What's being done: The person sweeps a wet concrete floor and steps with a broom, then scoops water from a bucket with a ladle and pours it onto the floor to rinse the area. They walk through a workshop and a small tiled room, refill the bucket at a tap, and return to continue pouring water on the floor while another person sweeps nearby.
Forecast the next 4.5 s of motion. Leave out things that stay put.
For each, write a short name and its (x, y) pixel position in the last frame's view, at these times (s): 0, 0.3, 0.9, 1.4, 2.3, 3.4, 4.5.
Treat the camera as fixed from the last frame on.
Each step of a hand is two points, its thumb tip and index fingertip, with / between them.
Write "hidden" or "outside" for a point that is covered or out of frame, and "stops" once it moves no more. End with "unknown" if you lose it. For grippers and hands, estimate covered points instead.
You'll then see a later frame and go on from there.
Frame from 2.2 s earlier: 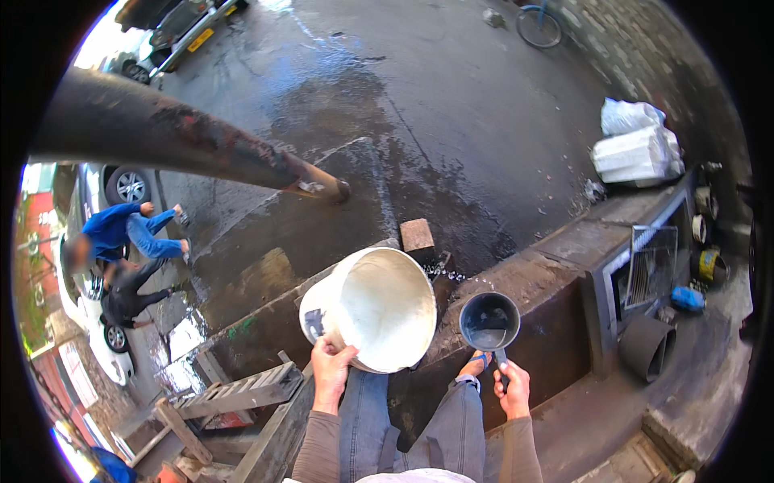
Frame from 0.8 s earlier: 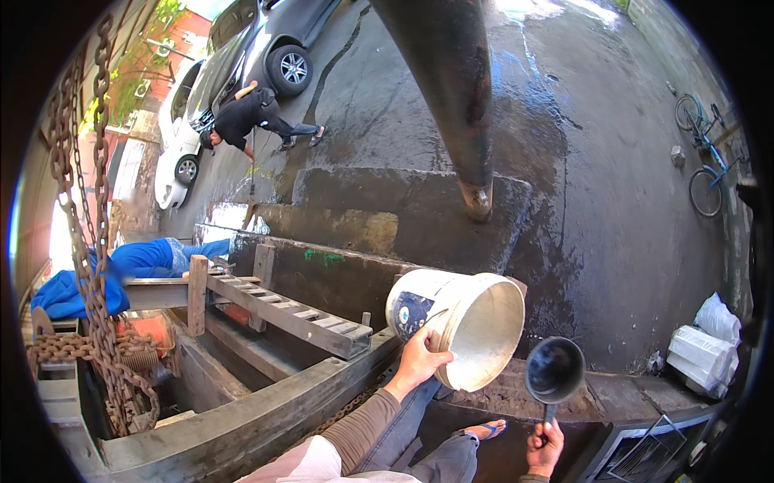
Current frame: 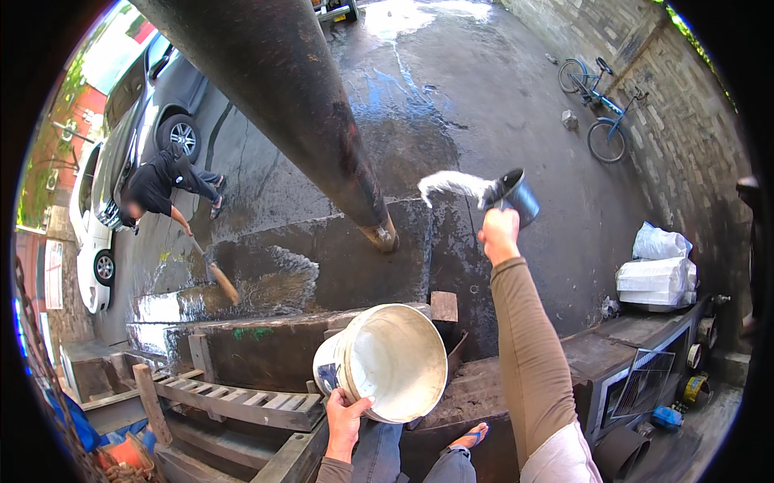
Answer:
white plastic bucket with blue label: (381, 362) (386, 364) (427, 381) (448, 392) (383, 358) (479, 433) (646, 449)
black plastic water ladle: (513, 199) (521, 197) (431, 380) (470, 328) (536, 219) (544, 436) (532, 418)
left hand: (371, 400)/(358, 392) (379, 396)/(365, 389) (431, 411)/(415, 394) (461, 423)/(445, 403) (383, 386)/(373, 380) (519, 455)/(499, 423) outside
right hand: (491, 215)/(491, 217) (526, 244)/(521, 239) (453, 410)/(447, 395) (450, 420)/(446, 420) (515, 235)/(519, 235) (541, 464)/(537, 468) (540, 420)/(529, 429)

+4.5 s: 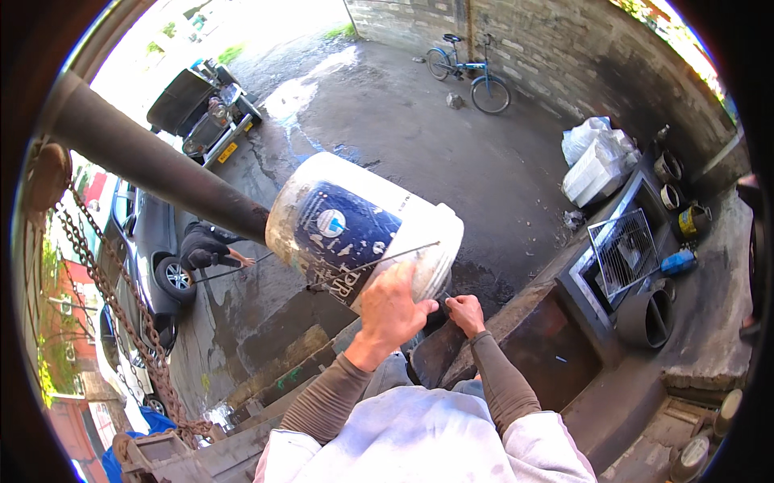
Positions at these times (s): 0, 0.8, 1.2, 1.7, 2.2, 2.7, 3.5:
white plastic bucket with blue label: (363, 232) (336, 314) (314, 310) (312, 313) (325, 318) (332, 323) (361, 392)
black plastic water ladle: (443, 302) (470, 315) (432, 271) (387, 190) (467, 289) (471, 257) hidden
left hand: (436, 304)/(413, 271) (333, 335)/(322, 334) (305, 339)/(299, 341) (309, 339)/(304, 342) (318, 344)/(312, 347) (332, 349)/(322, 349) (350, 421)/(343, 413)
right hand: (449, 300)/(451, 312) (485, 334)/(485, 341) (435, 278)/(434, 284) (399, 205)/(396, 206) (470, 304)/(468, 303) (455, 286)/(465, 279) (550, 331)/(559, 318)

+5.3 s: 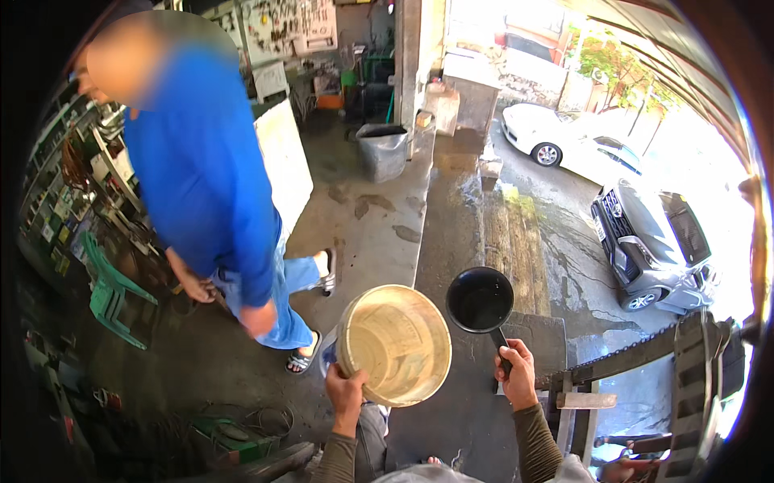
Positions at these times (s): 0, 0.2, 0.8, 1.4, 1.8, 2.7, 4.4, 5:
white plastic bucket with blue label: (389, 345) (363, 313) (265, 273) (164, 270) (92, 275) (69, 317) (44, 316) (37, 294)
black plastic water ladle: (480, 302) (404, 280) (273, 276) (173, 264) (103, 258) (79, 313) (46, 313) (39, 292)
left hand: (363, 372)/(352, 365) (340, 334)/(332, 331) (240, 312)/(235, 312) (147, 318)/(146, 317) (72, 301)/(78, 314) (64, 335)/(67, 340) (43, 327)/(43, 329) (36, 305)/(37, 305)
right hand: (505, 355)/(506, 348) (451, 323)/(449, 316) (296, 268)/(290, 264) (288, 242)/(288, 242) (304, 260)/(307, 263) (232, 297)/(239, 301) (81, 295)/(82, 296) (73, 294)/(74, 296)

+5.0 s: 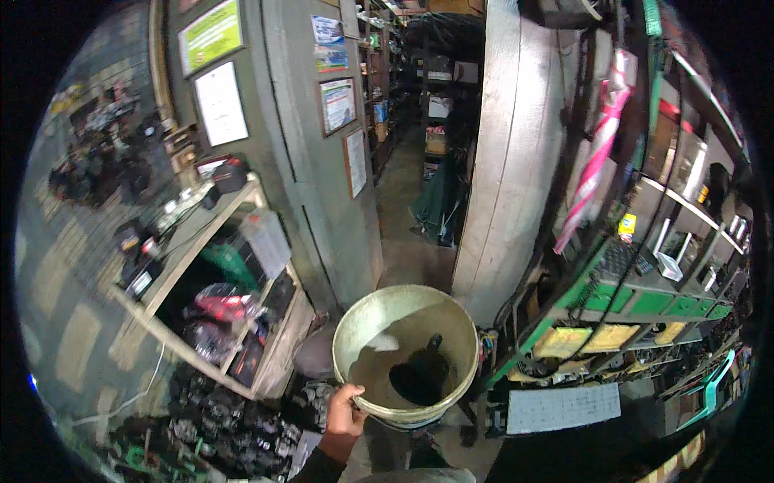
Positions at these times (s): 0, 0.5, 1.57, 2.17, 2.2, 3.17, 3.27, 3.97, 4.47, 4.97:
white plastic bucket with blue label: (405, 356) (392, 202) (518, 206) (582, 210) (586, 209) (606, 192) (613, 191) (637, 186) (636, 177) (617, 166)
black plastic water ladle: (420, 374) (393, 211) (509, 207) (574, 207) (579, 205) (604, 192) (611, 192) (637, 189) (635, 178) (619, 170)
left hand: (357, 386)/(358, 382) (369, 211)/(367, 212) (500, 182)/(501, 188) (571, 193)/(570, 194) (575, 191)/(575, 192) (607, 182)/(606, 182) (613, 181)/(612, 181) (634, 179)/(632, 179) (633, 171)/(631, 171) (618, 161)/(615, 162)
right hand: (480, 482)/outside (496, 373)/(493, 379) (502, 293)/(497, 296) (587, 260)/(583, 262) (589, 261)/(585, 263) (637, 242)/(636, 244) (633, 245)/(632, 246) (652, 200)/(650, 203) (644, 181)/(641, 183) (627, 168)/(626, 170)

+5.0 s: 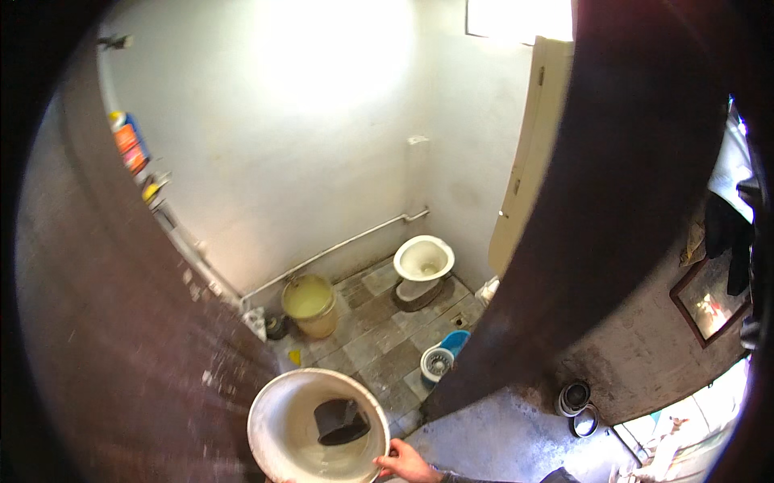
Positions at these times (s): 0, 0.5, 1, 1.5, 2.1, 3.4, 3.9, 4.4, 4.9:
white plastic bucket with blue label: (319, 429) (331, 318) (381, 291) (385, 309) (371, 298) (306, 301) stops
black plastic water ladle: (341, 421) (349, 337) (388, 305) (387, 326) (377, 313) (313, 317) stops
yellow bucket with handle: (310, 304) (310, 304) (310, 304) (308, 304) (308, 308) (326, 356) (325, 358) (314, 345) (314, 347)
left hand: (289, 482)/(284, 469) (283, 334)/(290, 339) (311, 333)/(316, 345) (312, 326)/(315, 328) (302, 322)/(309, 333) (331, 387)/(328, 390) (319, 396)/(315, 404) (325, 407)/(323, 409) outside
right hand: (376, 458)/(375, 451) (357, 346)/(364, 346) (405, 312)/(411, 314) (414, 326)/(417, 330) (403, 316)/(408, 318) (328, 303)/(331, 309) (348, 331)/(347, 340) (330, 350)/(331, 356) (324, 347)/(325, 350)

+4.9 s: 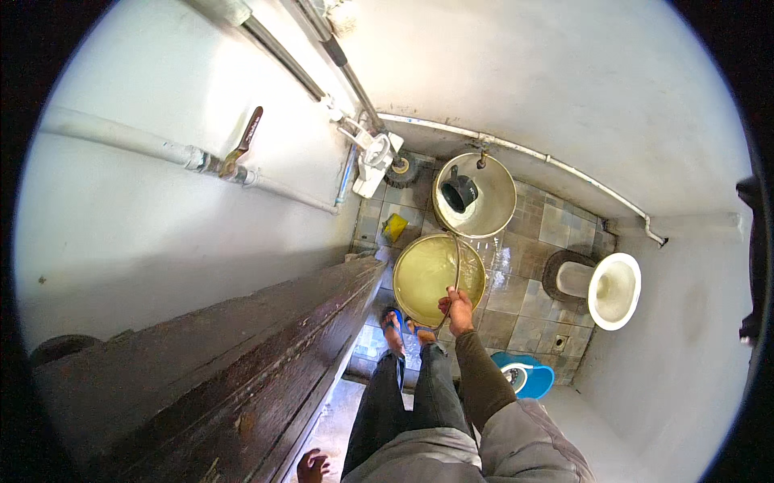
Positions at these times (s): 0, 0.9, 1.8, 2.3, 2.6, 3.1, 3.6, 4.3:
yellow bucket with handle: (439, 280) (439, 288) (389, 375) (362, 416) (344, 453) (300, 473) (265, 467) (201, 451)
left hand: (323, 458)/(318, 450) (263, 475)/(270, 469) outside outside outside outside outside outside
right hand: (450, 288)/(447, 290) (437, 280)/(435, 286) (384, 366)/(386, 374) (354, 429)/(354, 430) (324, 461)/(323, 462) (285, 482)/outside (249, 474)/(250, 475) (189, 459)/(189, 458)

